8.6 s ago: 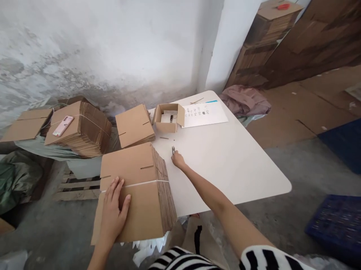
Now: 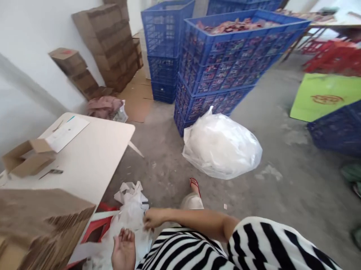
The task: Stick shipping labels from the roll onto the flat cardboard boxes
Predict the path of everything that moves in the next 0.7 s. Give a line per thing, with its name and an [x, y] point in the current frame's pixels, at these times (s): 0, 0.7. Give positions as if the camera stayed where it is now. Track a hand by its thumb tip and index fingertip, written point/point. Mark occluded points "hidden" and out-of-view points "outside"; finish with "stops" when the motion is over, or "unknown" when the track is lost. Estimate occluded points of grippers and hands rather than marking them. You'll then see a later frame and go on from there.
left hand: [120, 226]/[128, 226] [229, 113]/[229, 111]

